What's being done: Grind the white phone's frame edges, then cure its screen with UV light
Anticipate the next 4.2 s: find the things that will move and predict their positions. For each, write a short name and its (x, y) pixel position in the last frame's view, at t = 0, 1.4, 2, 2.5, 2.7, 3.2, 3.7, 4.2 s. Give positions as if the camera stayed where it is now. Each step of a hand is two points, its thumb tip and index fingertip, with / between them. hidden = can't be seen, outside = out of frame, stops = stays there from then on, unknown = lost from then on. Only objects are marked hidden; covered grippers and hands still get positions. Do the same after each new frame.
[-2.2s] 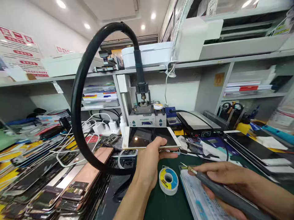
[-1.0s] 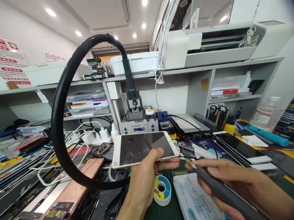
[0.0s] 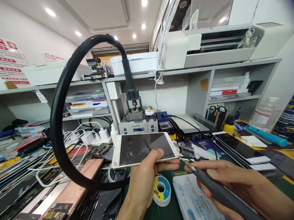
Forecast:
left hand: (163, 148)/(167, 155) (164, 148)/(168, 154) (164, 148)/(165, 150) (163, 148)/(166, 149) (162, 148)/(165, 151) (163, 148)/(168, 149) (162, 148)/(166, 150) (162, 149)/(165, 149)
right hand: (203, 167)/(194, 179) (204, 168)/(190, 167) (204, 168)/(191, 168) (205, 167)/(191, 165) (204, 167)/(189, 166) (203, 166)/(189, 163) stops

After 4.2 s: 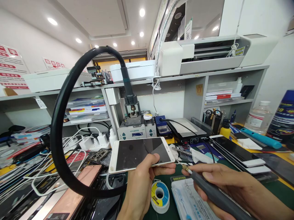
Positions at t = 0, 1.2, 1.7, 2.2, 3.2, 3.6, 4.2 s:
gray rotary grinding pen: (216, 196) (229, 186) (218, 169) (214, 174) (214, 166) (214, 166) (215, 168)
left hand: (159, 153)/(163, 153) (162, 157)/(171, 163) (160, 156)/(168, 160) (160, 155)/(165, 158) stops
right hand: (200, 168)/(187, 168) (203, 153)/(190, 149) (210, 149)/(200, 132) (221, 203)/(199, 169) (220, 188)/(204, 163) (222, 190)/(205, 166) (223, 189)/(206, 166)

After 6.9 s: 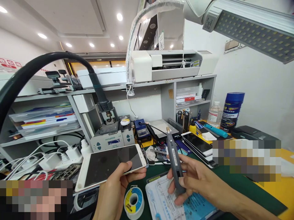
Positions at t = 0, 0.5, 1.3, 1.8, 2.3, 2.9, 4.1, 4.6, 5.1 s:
white phone with worn frame: (112, 164) (112, 165) (113, 164) (114, 165) (123, 164) (128, 164) (134, 166) (133, 167) (130, 170)
gray rotary grinding pen: (175, 162) (175, 162) (175, 163) (179, 156) (180, 157) (183, 155) (197, 163) (199, 168) (199, 168)
left hand: (131, 160)/(137, 163) (131, 161)/(137, 165) (132, 161)/(139, 163) (134, 162)/(137, 165) (142, 166)/(148, 171) (141, 167)/(143, 177) (141, 171)/(140, 172) (141, 164)/(137, 165) (131, 164)/(125, 169)
right hand: (175, 177)/(165, 159) (175, 178)/(166, 160) (176, 179)/(166, 161) (181, 152)/(171, 156) (182, 151)/(170, 158) (185, 154)/(172, 158) (188, 147)/(198, 174) (184, 151)/(199, 186) (184, 151)/(191, 184)

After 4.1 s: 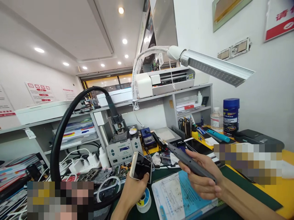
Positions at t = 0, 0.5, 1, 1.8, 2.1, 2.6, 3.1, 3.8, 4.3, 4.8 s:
white phone with worn frame: (142, 167) (140, 168) (138, 170) (136, 178) (140, 164) (156, 166) (158, 163) (148, 165) (156, 161) (156, 167)
gray rotary grinding pen: (191, 163) (191, 167) (191, 167) (191, 169) (185, 162) (186, 159) (187, 161) (171, 165) (172, 164) (173, 163)
left hand: (147, 171)/(147, 172) (146, 165)/(144, 166) (139, 165)/(135, 170) (132, 175)/(131, 173) (134, 167)/(133, 161) (151, 163)/(153, 159) (152, 158)/(152, 155) (137, 157)/(137, 155) (148, 157)/(146, 153) (149, 158)/(148, 158)
right hand: (184, 150)/(189, 170) (182, 154)/(190, 179) (182, 154)/(183, 177) (185, 166)/(182, 178) (176, 166)/(179, 168) (174, 161)/(170, 156) (173, 160)/(176, 165) (172, 171)/(173, 169) (173, 170)/(174, 168) (173, 168)/(174, 167)

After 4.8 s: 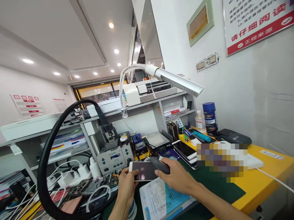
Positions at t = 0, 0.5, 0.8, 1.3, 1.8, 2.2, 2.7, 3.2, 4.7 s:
white phone with worn frame: (144, 170) (145, 176) stops
gray rotary grinding pen: (159, 165) (158, 174) (162, 175) (169, 176) (174, 179) (174, 179) (174, 179) (174, 179) hidden
white phone with glossy black screen: (185, 149) (185, 149) (185, 149) (185, 149) (181, 148) (180, 146) (180, 142) (173, 136) (145, 159)
left hand: (137, 163)/(137, 163) (133, 172)/(130, 171) (135, 173)/(131, 176) (127, 182)/(123, 183) (129, 186)/(129, 182) (131, 194)/(130, 191) (133, 190)/(132, 188) (134, 188)/(132, 185) (129, 160)/(131, 167)
right hand: (156, 170)/(158, 169) (158, 179)/(160, 176) (160, 180)/(161, 176) (165, 177)/(166, 171) (181, 150)/(184, 147) (183, 150)/(185, 146) (181, 143)/(184, 140) (170, 142)/(176, 133) (145, 168)/(147, 152)

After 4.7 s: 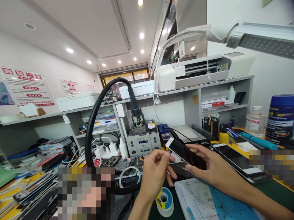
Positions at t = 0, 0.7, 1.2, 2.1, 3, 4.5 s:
white phone with glossy black screen: (186, 154) (186, 154) (187, 153) (188, 159) (182, 163) (226, 150)
left hand: (171, 152)/(171, 159) (171, 152)/(173, 162) (174, 153)/(179, 162) (174, 154)/(177, 167) (175, 154)/(175, 150) (164, 155)/(167, 161)
right hand: (187, 164)/(186, 146) (188, 164)/(186, 143) (189, 164)/(187, 143) (190, 172)/(185, 152) (192, 175)/(178, 158) (228, 154)/(229, 149)

